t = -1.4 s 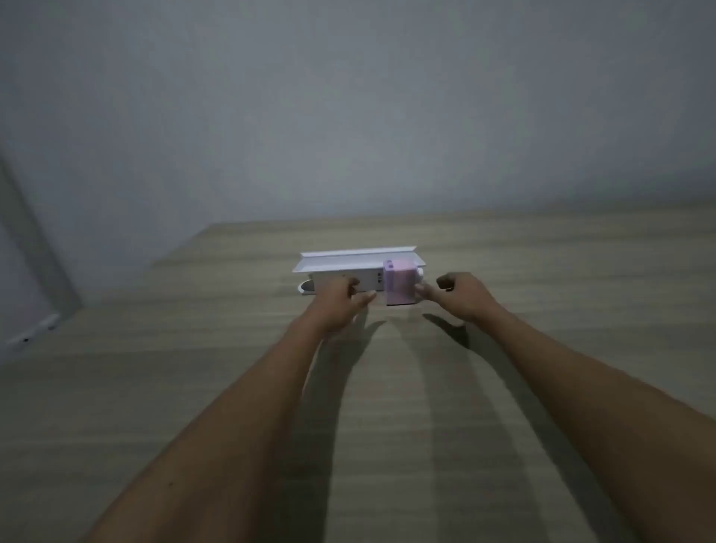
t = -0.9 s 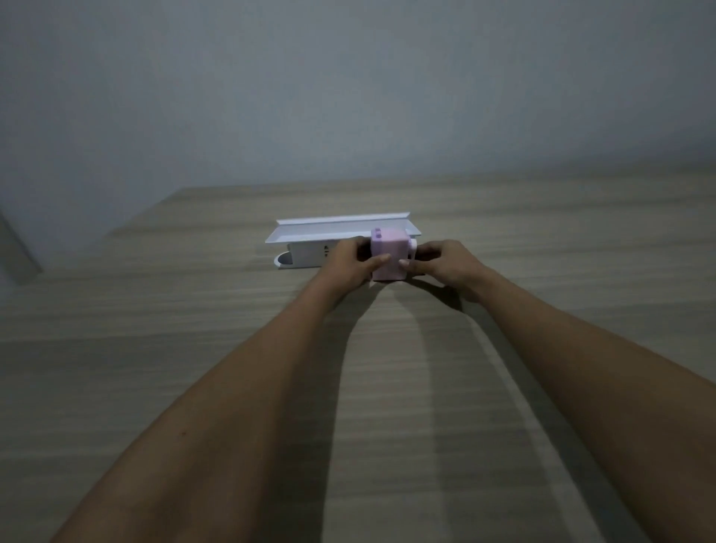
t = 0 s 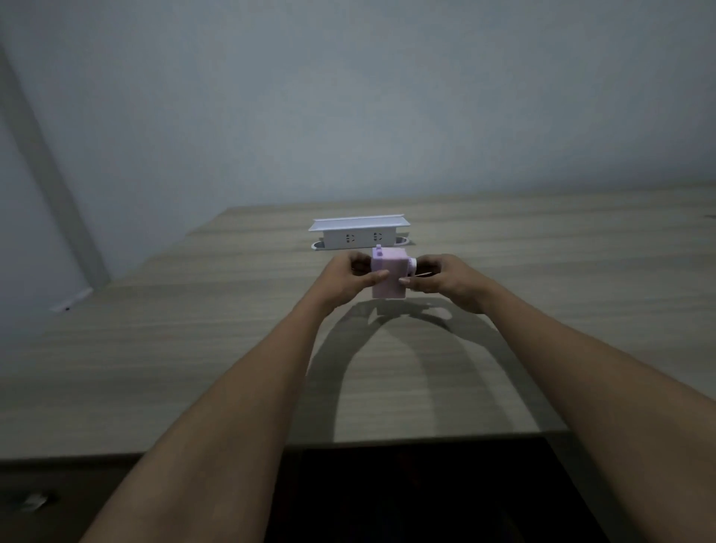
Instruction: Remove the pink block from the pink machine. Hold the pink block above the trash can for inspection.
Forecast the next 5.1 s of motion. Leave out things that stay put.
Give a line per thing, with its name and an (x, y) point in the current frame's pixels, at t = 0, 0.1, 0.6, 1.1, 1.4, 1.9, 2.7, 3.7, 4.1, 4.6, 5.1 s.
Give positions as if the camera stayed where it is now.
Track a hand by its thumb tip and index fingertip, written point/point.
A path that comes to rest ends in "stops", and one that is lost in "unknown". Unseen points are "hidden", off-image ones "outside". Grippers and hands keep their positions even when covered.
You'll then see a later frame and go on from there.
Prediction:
pink pencil sharpener machine: (390, 272) (393, 280) (397, 298) stops
pink block (shavings drawer): hidden hidden hidden (371, 309) (343, 306) (400, 250) outside outside outside outside outside
left hand: (385, 277)/(377, 268) (386, 287)/(377, 276) (391, 319)/(377, 291) (370, 324)/(358, 295) (336, 319)/(324, 289) (392, 269)/(383, 234) outside outside outside outside outside
right hand: (405, 286)/(402, 274) (407, 296)/(404, 281) (408, 316)/(404, 292) (405, 317)/(403, 294) (411, 316)/(412, 288) (432, 262)/(432, 233) outside outside outside unknown

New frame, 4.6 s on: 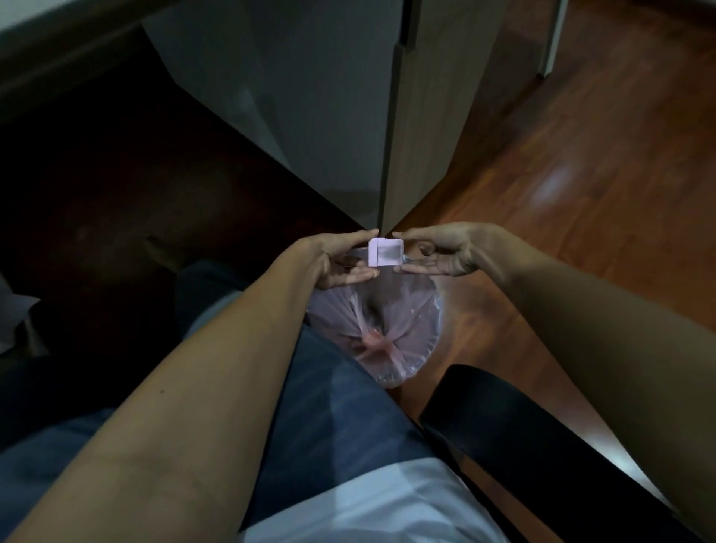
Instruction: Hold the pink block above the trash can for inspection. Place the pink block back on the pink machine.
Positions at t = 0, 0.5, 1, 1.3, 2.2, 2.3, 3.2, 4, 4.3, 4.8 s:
pink block (shavings drawer): (386, 252) (391, 209) outside outside hidden hidden outside hidden hidden hidden
left hand: (382, 235)/(374, 256) (378, 224)/(378, 207) (431, 16)/outside outside unknown

